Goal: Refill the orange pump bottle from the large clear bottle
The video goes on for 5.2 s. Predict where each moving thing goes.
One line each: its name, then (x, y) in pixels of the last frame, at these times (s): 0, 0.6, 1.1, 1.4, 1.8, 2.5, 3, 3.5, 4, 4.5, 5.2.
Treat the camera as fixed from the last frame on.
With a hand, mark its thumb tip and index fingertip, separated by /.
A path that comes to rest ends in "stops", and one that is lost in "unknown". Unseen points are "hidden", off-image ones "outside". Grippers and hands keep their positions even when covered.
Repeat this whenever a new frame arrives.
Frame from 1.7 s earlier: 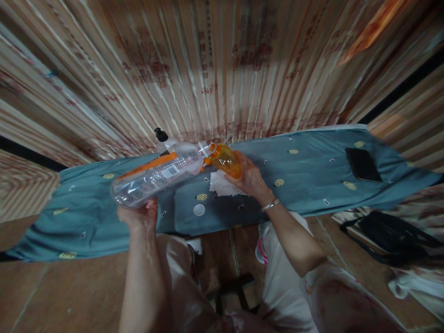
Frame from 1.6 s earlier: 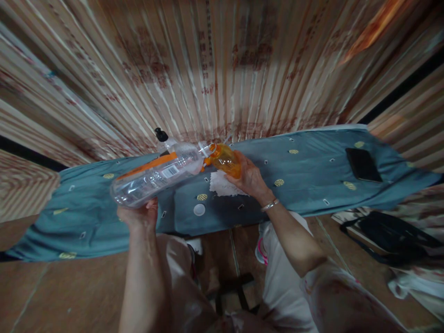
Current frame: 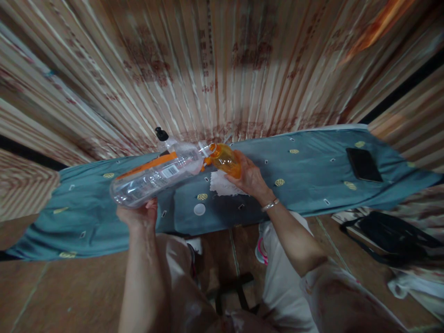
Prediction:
left hand: (122, 190)/(126, 181) (120, 189)/(125, 181) (122, 192)/(126, 182) (122, 188)/(126, 181) (121, 190)/(125, 181) (119, 190)/(124, 182) (119, 189)/(125, 183) (120, 188)/(125, 183) (121, 189)/(124, 184) (124, 188)/(127, 182) (102, 183)/(128, 181)

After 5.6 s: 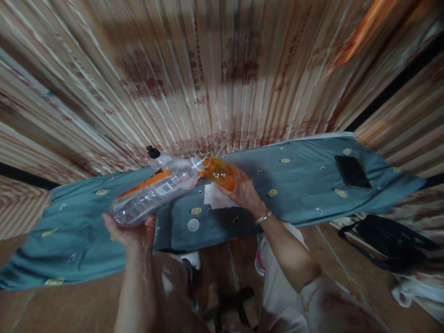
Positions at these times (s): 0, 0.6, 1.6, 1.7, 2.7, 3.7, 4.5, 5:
large clear bottle with orange label: (155, 192) (157, 192) (172, 182) (172, 182) (174, 184) (173, 183) (172, 184) (167, 187)
small orange pump bottle: (220, 173) (219, 172) (228, 165) (228, 165) (235, 169) (234, 169) (234, 168) (231, 170)
left hand: (96, 200)/(121, 202) (98, 203)/(123, 198) (121, 188)/(138, 190) (122, 186)/(139, 189) (139, 192)/(145, 192) (147, 194)/(146, 193) (140, 195)/(141, 183) (129, 197)/(136, 187)
right hand: (217, 187)/(222, 165) (216, 185)/(223, 164) (225, 182)/(226, 158) (225, 182)/(226, 159) (227, 184)/(232, 161) stops

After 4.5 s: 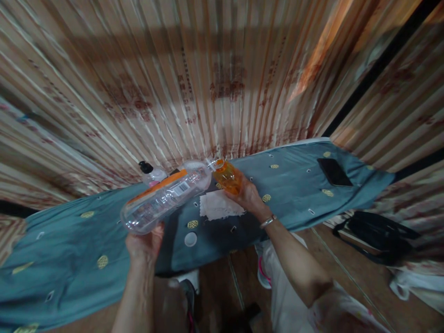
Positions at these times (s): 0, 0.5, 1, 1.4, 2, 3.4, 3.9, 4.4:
large clear bottle with orange label: (166, 199) (161, 202) (158, 203) (153, 203) (150, 205) stops
small orange pump bottle: (228, 178) (225, 179) (222, 181) stops
left hand: (132, 213)/(134, 200) (120, 216)/(128, 205) (118, 216)/(123, 213) (115, 218)/(120, 213) (110, 220)/(118, 215) (104, 221)/(115, 218) (107, 220)/(115, 217) (111, 220)/(118, 214)

